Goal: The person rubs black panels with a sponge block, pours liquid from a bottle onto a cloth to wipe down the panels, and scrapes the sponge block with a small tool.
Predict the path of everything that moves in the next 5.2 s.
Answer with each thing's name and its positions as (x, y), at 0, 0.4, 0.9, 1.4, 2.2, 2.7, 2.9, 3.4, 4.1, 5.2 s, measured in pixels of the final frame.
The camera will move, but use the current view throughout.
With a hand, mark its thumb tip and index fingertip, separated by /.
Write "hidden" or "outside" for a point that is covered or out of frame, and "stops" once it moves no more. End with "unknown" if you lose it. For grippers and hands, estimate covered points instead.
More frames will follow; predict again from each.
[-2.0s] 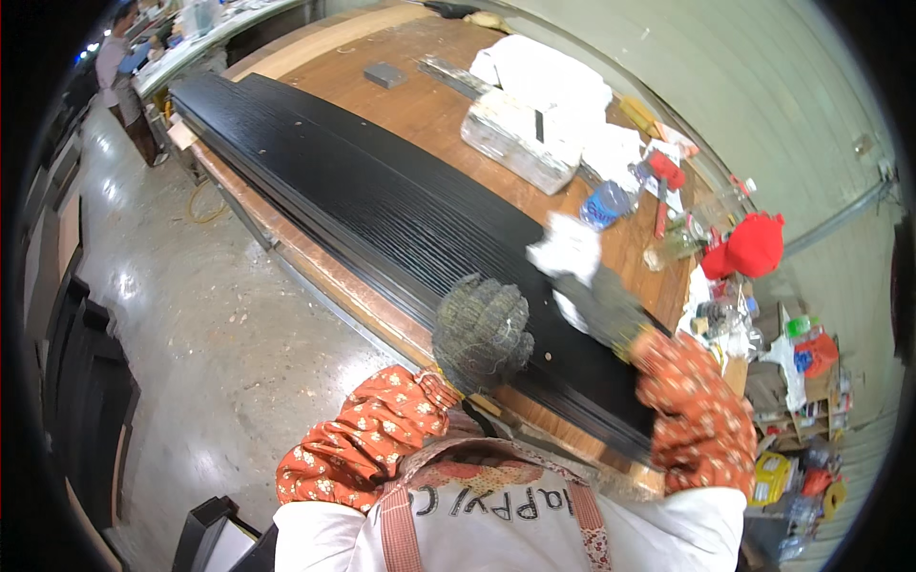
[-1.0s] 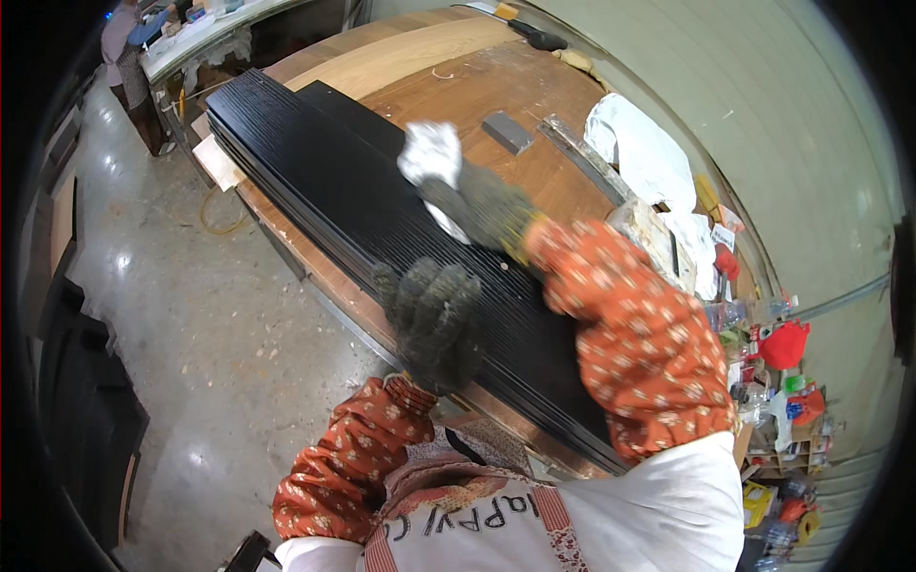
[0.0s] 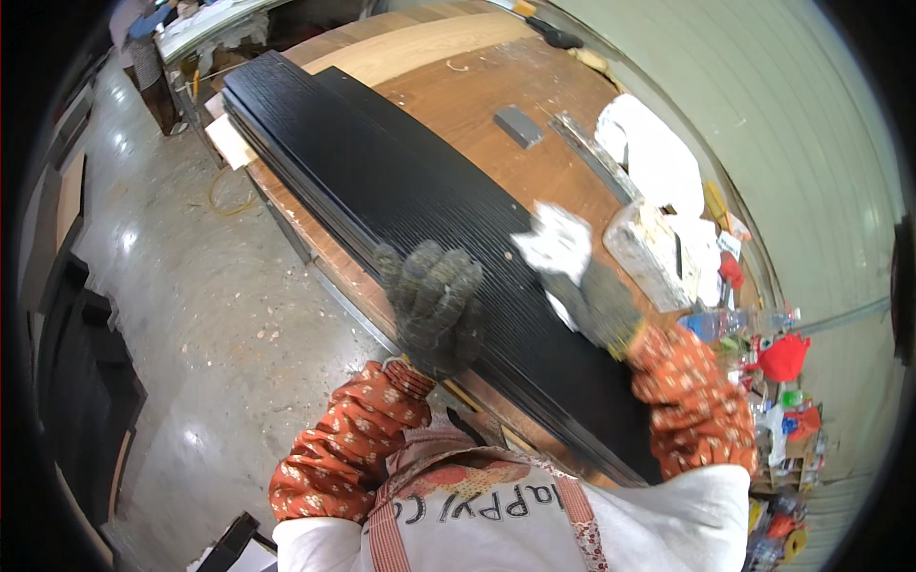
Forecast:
white wiping cloth: (557, 246) (430, 157) (775, 306) (731, 297) (789, 347) (734, 306) (749, 307) (543, 314) (615, 381) (482, 224)
small plastic bottle with blue label: (711, 325) (711, 325) (711, 325) (713, 326) (805, 298) (715, 335) (726, 346) (726, 346) (726, 346) hidden
left hand: (472, 299)/(478, 272) (448, 291)/(453, 263) (447, 295)/(448, 254) (417, 270)/(421, 236) (421, 263)/(425, 233) (440, 273)/(442, 243) (418, 256)/(419, 232) (415, 266)/(417, 237) (413, 264)/(415, 236) (338, 207)/(340, 163)
right hand: (546, 277)/(546, 247) (422, 189)/(425, 138) (765, 323)/(790, 308) (726, 308)/(739, 289) (799, 356)/(800, 351) (732, 322)/(742, 296) (735, 323)/(749, 294) (552, 351)/(550, 285) (615, 412)/(607, 365) (488, 274)/(459, 222)

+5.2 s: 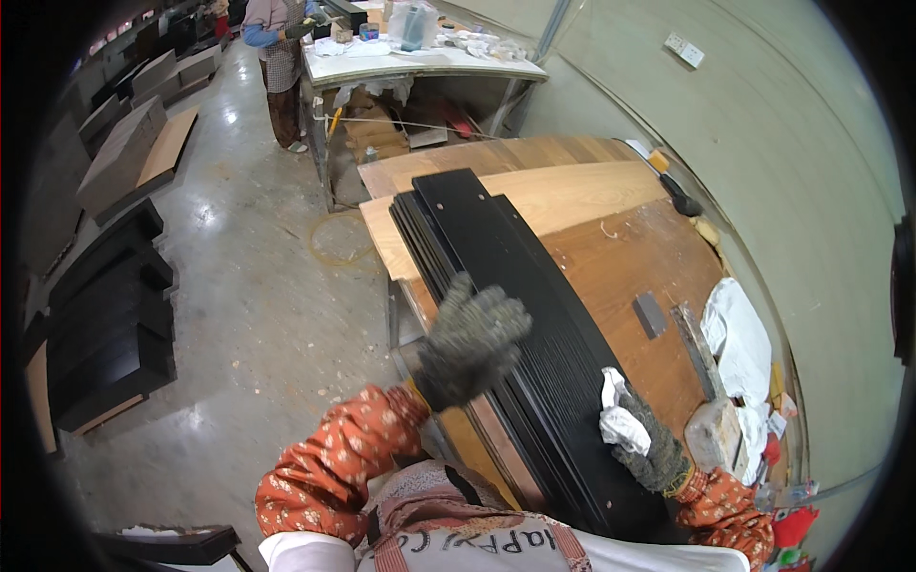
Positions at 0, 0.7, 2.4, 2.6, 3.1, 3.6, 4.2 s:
white wiping cloth: (620, 416) (452, 165) (374, 203) (404, 132) (549, 382) (435, 259) (471, 283)
left hand: (513, 374)/(531, 340) (489, 358)/(518, 336) (466, 331)/(492, 303) (445, 311)/(477, 295) (477, 219)/(499, 224) (482, 225)/(506, 235) (461, 212)/(503, 214)
right hand: (612, 454)/(604, 412) (458, 188)/(466, 158) (391, 211)/(369, 179) (417, 148)/(414, 115) (531, 372)/(565, 371) (408, 259)/(445, 251) (440, 295)/(475, 278)

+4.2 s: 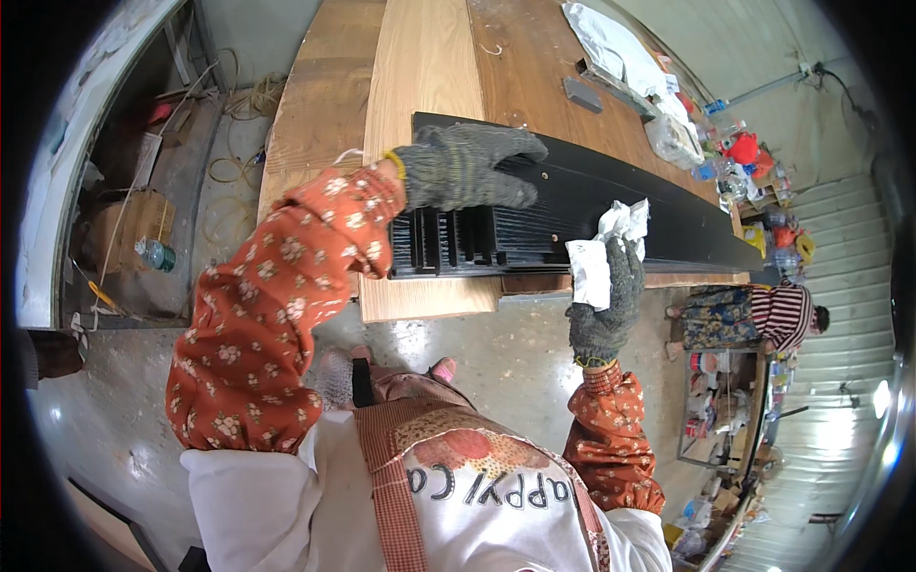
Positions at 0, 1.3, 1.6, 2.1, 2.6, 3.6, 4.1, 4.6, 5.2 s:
white wiping cloth: (604, 250) (544, 240) (668, 248) (704, 254) (696, 251) (706, 254) stops
left hand: (531, 204)/(536, 157) (473, 264)/(501, 186) (478, 260)/(496, 182) (463, 251)/(464, 172) (450, 274)/(472, 186) (470, 204)/(479, 185) (475, 265)/(467, 193) (485, 266)/(492, 201) (485, 280)/(494, 211)
right hand: (578, 278)/(612, 247) (508, 291)/(538, 229) (628, 269)/(664, 243) (677, 258)/(687, 246) (686, 258)/(698, 257) (693, 269)/(704, 252) (703, 258)/(707, 240) (698, 257)/(707, 259) (701, 254)/(707, 250)

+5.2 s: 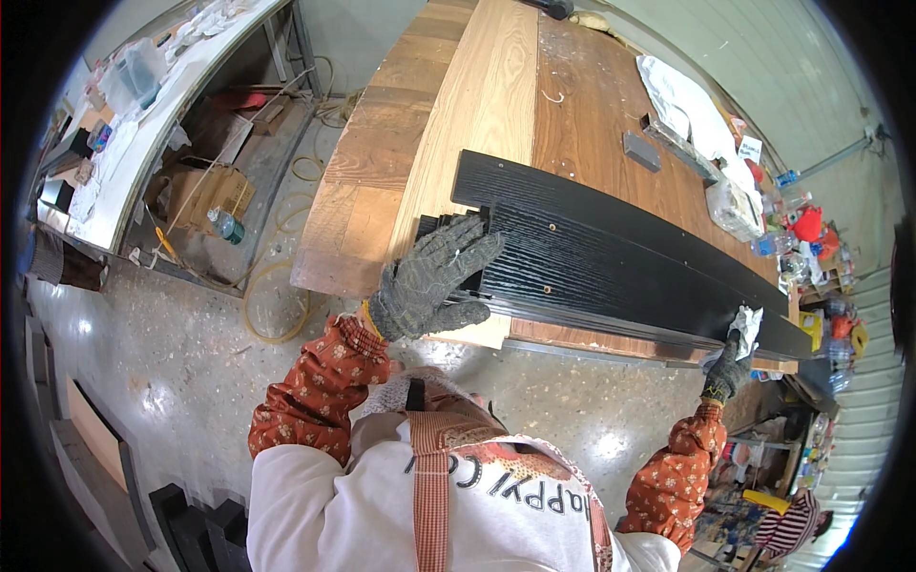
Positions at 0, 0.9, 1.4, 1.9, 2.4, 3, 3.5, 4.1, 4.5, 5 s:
white wiping cloth: (744, 329) (719, 325) (737, 321) (748, 326) (741, 300) (774, 332) (783, 314) (794, 320) (812, 315) (797, 320)
left hand: (485, 311)/(500, 247) (634, 272)/(654, 239) (611, 251)/(623, 219) (612, 255)/(618, 218) (724, 297)/(723, 276) (751, 302)/(749, 287) (737, 289)/(731, 276) (764, 303)/(756, 292) (772, 315)/(766, 303) (778, 323)/(778, 310)
right hand: (737, 327)/(747, 323) (693, 333)/(722, 318) (721, 322)/(736, 299) (736, 333)/(751, 317) (732, 319)/(738, 295) (767, 342)/(776, 329) (779, 320)/(781, 303) (788, 325)/(792, 312) (810, 320)/(816, 314) (807, 285)/(809, 276)

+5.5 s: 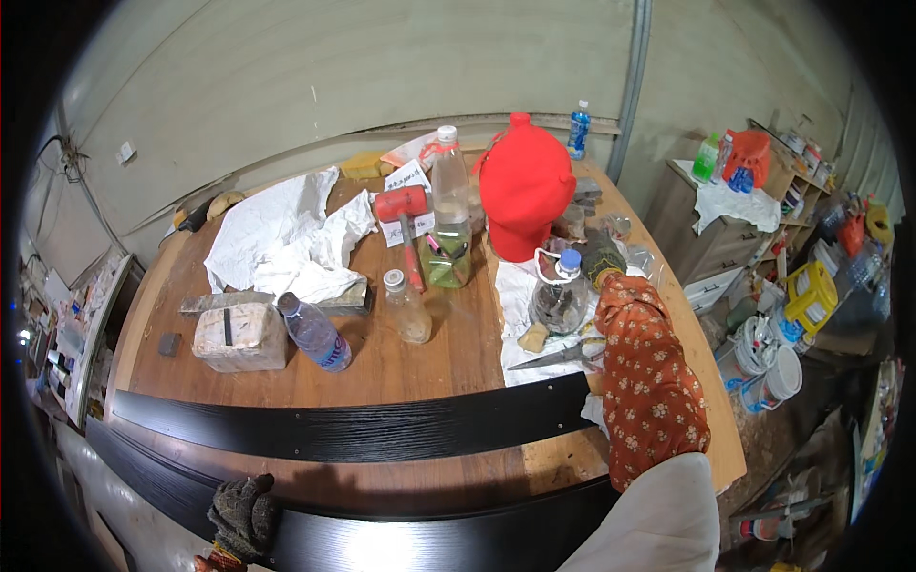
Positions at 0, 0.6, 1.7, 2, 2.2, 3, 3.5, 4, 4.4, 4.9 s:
black-faced sponge block: (534, 339) (534, 339) (522, 336) (519, 350) (525, 364) (475, 392) (380, 418) stops
flat metal scraper blade: hidden (640, 243) (648, 359) (617, 356) (592, 363) (573, 275) (563, 241) (542, 204) (535, 216) (564, 290)
clear jug with blue cap and white handle: (560, 297) (560, 297) (560, 297) (560, 297) (560, 297) (560, 297) (556, 298) (518, 282) (502, 310) (502, 310)
left hand: (273, 508)/(265, 483) (435, 440)/(432, 403) (523, 356)/(525, 325) (517, 375)/(526, 330) (528, 394)/(530, 343) (482, 421)/(480, 366) (395, 446)/(382, 399) (386, 442)/(374, 399) (391, 443)/(381, 397) (386, 443)/(374, 400)
right hand: (579, 240)/(588, 225) (671, 244)/(666, 224) (684, 377)/(685, 362) (662, 375)/(661, 362) (638, 382)/(638, 370) (589, 339)/(563, 313) (558, 269)/(579, 247) (526, 240)/(541, 217) (550, 258)/(543, 230) (569, 295)/(577, 288)

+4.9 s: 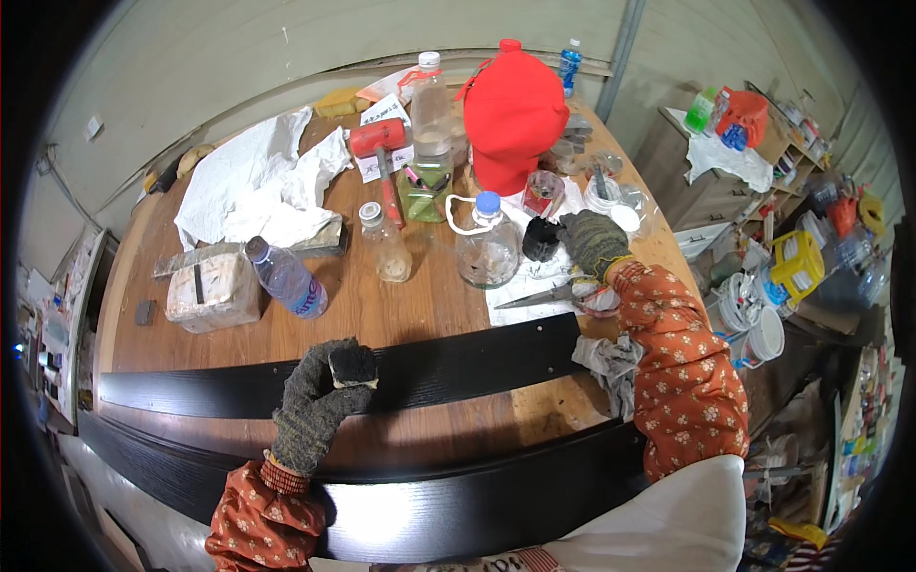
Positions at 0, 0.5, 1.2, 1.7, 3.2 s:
black-faced sponge block: (353, 368) (352, 367) (484, 300) (545, 253) (169, 558)
flat metal scraper blade: (554, 227) (545, 226) (549, 223) (572, 223) (162, 558)
left hand: (367, 395)/(352, 347) (365, 395)/(352, 346) (493, 325)/(487, 294) (559, 268)/(544, 257) (173, 560)/(163, 547)
right hand: (560, 233)/(567, 226) (554, 239)/(557, 227) (575, 246)/(564, 227) (585, 235)/(582, 221) (167, 548)/(158, 552)

